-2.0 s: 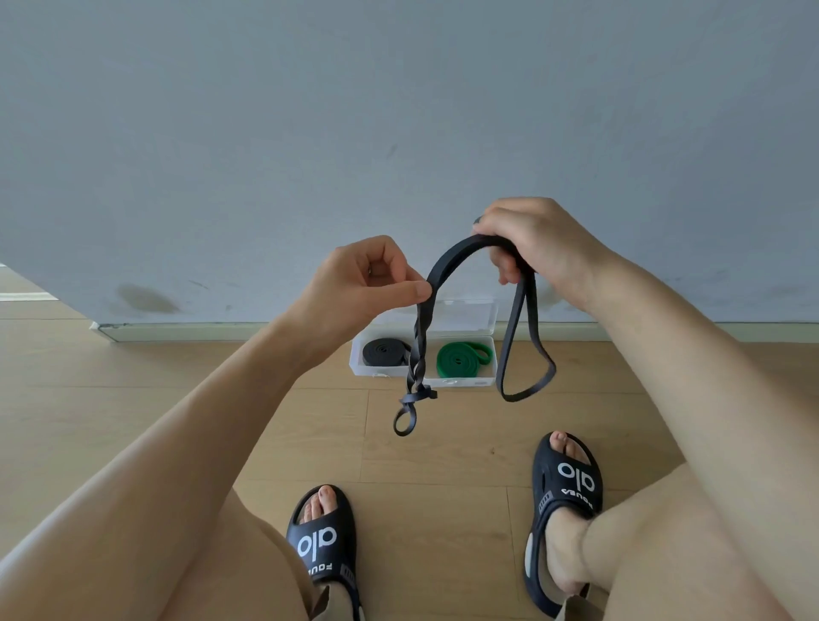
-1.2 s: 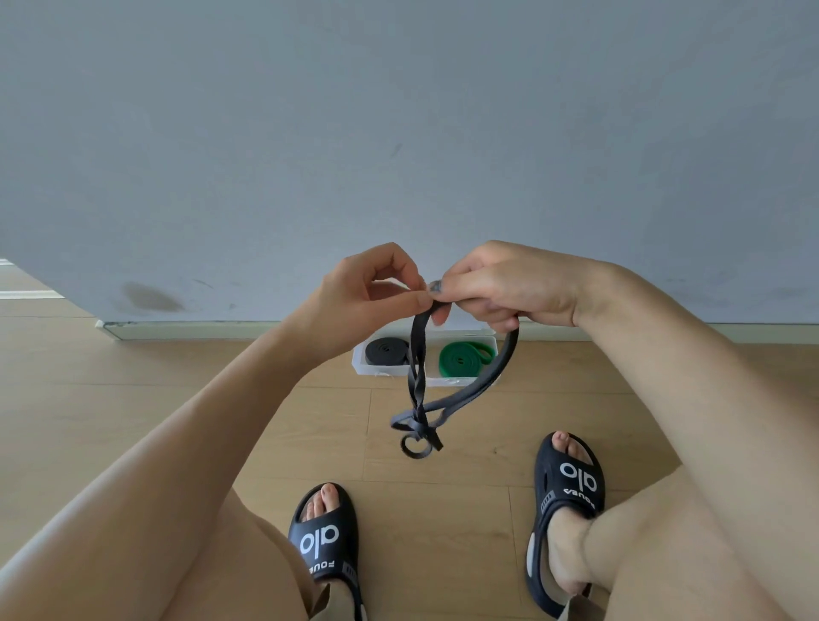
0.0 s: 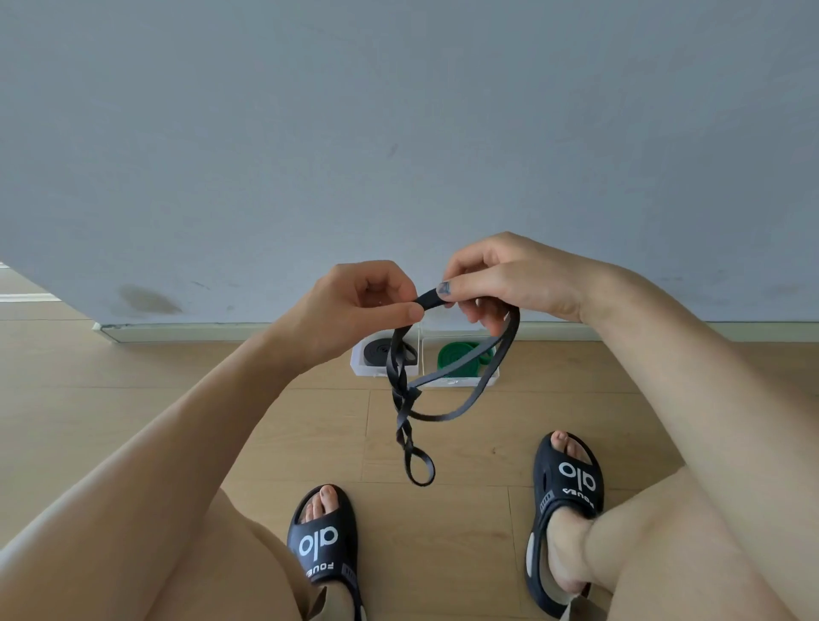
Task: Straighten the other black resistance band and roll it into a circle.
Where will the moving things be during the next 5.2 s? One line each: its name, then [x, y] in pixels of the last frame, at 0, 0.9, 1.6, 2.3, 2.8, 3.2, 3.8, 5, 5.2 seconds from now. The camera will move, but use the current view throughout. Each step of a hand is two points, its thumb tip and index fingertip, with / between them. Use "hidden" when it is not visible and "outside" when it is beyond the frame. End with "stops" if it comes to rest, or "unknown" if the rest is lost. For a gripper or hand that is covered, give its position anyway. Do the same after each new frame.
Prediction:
black resistance band: [429, 301] [422, 298] [426, 280] [423, 291] [421, 314] [415, 321] [416, 309] [409, 311] [408, 318]
left hand: [417, 313]/[406, 311] [413, 354]/[402, 340] [386, 316]/[398, 325] [379, 311]/[351, 301] [384, 332]/[371, 308] [399, 325]/[388, 317] [383, 333]/[371, 325] [367, 336]/[367, 331] [352, 360]/[349, 362]
right hand: [440, 290]/[452, 308] [437, 263]/[453, 296] [450, 255]/[460, 291] [455, 270]/[454, 313] [445, 298]/[448, 320] [402, 306]/[426, 339] [440, 302]/[442, 330] [422, 288]/[433, 312] [420, 297]/[433, 320]

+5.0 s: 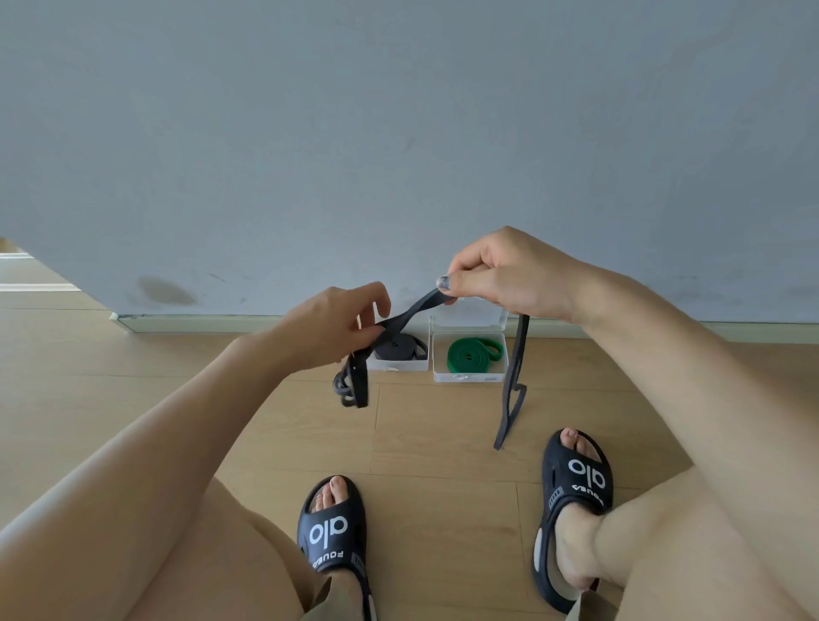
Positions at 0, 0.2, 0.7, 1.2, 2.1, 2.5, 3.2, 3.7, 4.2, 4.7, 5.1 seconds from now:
black resistance band: [425, 302] [424, 309] [434, 292] [458, 291] [480, 280] [467, 297] [477, 280] [473, 287] stops
left hand: [382, 327]/[383, 322] [367, 350]/[364, 353] [360, 330]/[340, 353] [289, 321]/[279, 327] [276, 385]/[272, 370] [308, 357]/[287, 369] [259, 314]/[255, 324] [282, 361]/[285, 351] [284, 359]/[271, 362] [271, 349]/[267, 346] [270, 355]/[265, 349]
right hand: [439, 279]/[449, 303] [437, 288]/[449, 311] [450, 272]/[460, 294] [511, 269]/[526, 281] [515, 266]/[531, 272] [504, 267]/[519, 277] [506, 262]/[514, 277] [501, 261]/[508, 278] stops

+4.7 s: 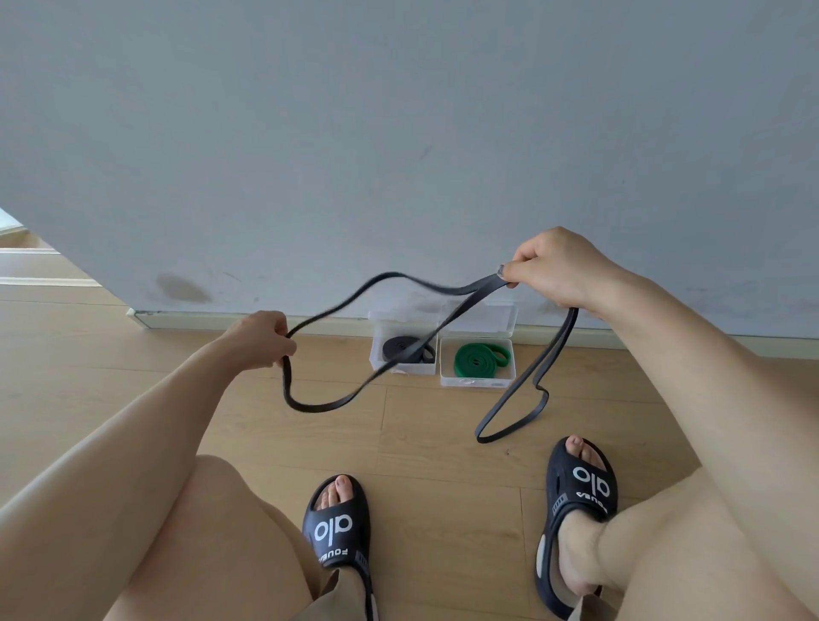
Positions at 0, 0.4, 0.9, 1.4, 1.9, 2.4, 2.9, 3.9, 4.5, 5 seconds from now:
black resistance band: [481, 288] [486, 292] [464, 301] [449, 342] [445, 311] [445, 313] [444, 304] [423, 321] [439, 310] [437, 305]
left hand: [285, 347]/[281, 344] [285, 352]/[279, 346] [303, 375]/[301, 326] [446, 315]/[455, 312] [433, 320]/[440, 338] [410, 317]/[405, 349] [374, 315]/[385, 338] [407, 312]/[412, 346] [370, 315]/[379, 353] [361, 313]/[368, 326]
right hand: [505, 267]/[511, 286] [509, 267]/[516, 284] [477, 280]/[487, 301] [452, 289]/[468, 313] [453, 292]/[465, 317] [464, 293]/[481, 321] [496, 285]/[508, 310] [426, 300]/[456, 324] [478, 287]/[503, 307] [482, 289]/[509, 309]

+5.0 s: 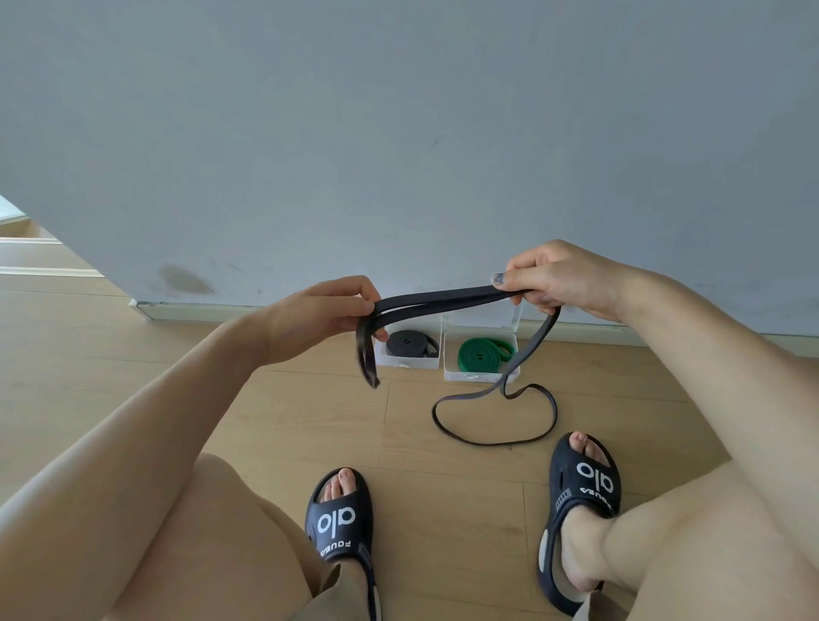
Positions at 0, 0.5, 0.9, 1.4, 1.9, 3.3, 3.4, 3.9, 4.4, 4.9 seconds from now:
black resistance band: [445, 298] [451, 296] [458, 327] [447, 365] [433, 348] [492, 396] [492, 392] [526, 371] [522, 375] [464, 386]
left hand: [368, 306]/[375, 319] [370, 315]/[381, 324] [378, 326]/[376, 311] [413, 351]/[409, 334] [424, 367]/[400, 354] [422, 348]/[415, 343] [419, 350]/[417, 336] [376, 315]/[363, 312] [352, 257]/[349, 280] [389, 275]/[394, 268]
right hand: [492, 283]/[518, 303] [498, 279]/[523, 301] [479, 303]/[479, 335] [418, 292]/[413, 346] [427, 323]/[458, 347] [427, 334]/[443, 357] [433, 324]/[446, 352] [485, 284]/[482, 308] [485, 277]/[485, 304] [446, 323]/[450, 327]

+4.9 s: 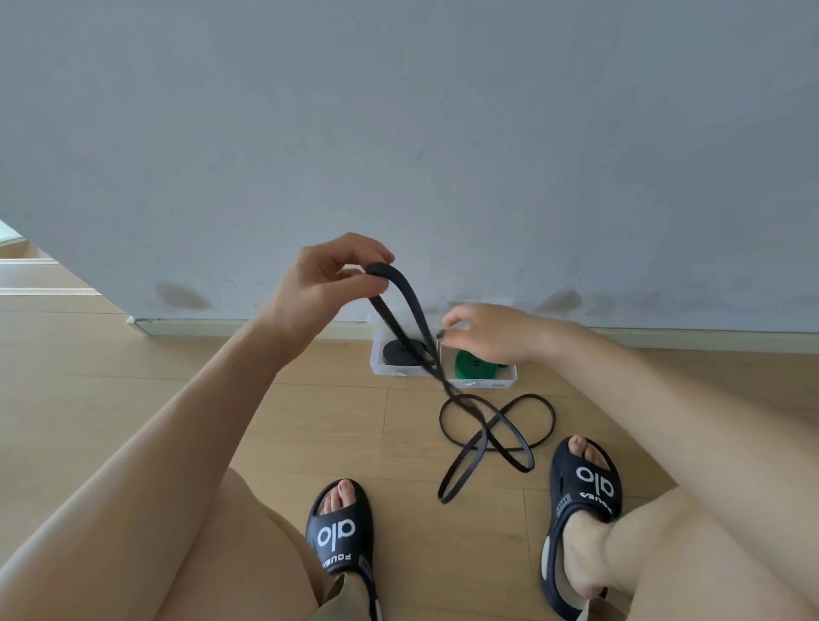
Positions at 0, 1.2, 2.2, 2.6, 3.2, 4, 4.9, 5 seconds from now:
black resistance band: [454, 394] [398, 384] [395, 380] [403, 379] [405, 375] stops
left hand: [377, 287]/[382, 279] [423, 295]/[415, 289] [414, 272]/[407, 273] [413, 276]/[410, 274] [411, 262]/[412, 263] [414, 274]/[405, 278] [420, 263]/[409, 269] [418, 263]/[408, 270]
right hand: [437, 331]/[442, 335] [418, 280]/[436, 276] [422, 266]/[431, 270] [406, 283]/[410, 285] [415, 267]/[401, 272] [405, 280]/[421, 283] [413, 269]/[429, 262] [410, 271]/[431, 260]

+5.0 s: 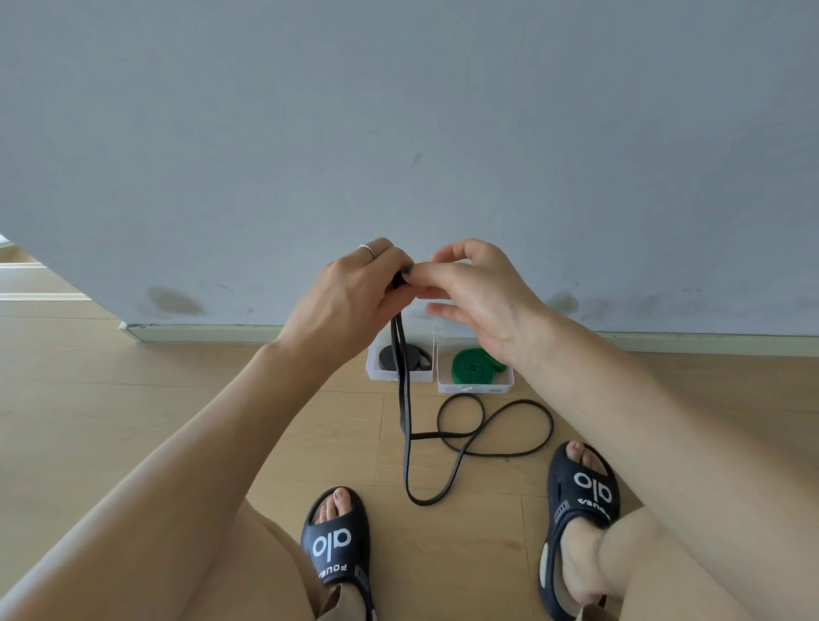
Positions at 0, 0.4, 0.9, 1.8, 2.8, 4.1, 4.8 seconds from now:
black resistance band: [404, 384] [409, 385] [399, 388] [395, 384] [403, 335] [396, 333] [392, 329]
left hand: [413, 271]/[404, 277] [410, 281]/[404, 274] [410, 276]/[396, 281] [404, 275]/[382, 289] [406, 274]/[402, 269] [411, 281]/[397, 278] [400, 282]/[386, 283]
right hand: [405, 279]/[427, 267] [414, 274]/[405, 274] [390, 287]/[415, 282] [390, 283]/[415, 282] [408, 258]/[426, 268] [401, 264]/[410, 274] [406, 263]/[421, 274]

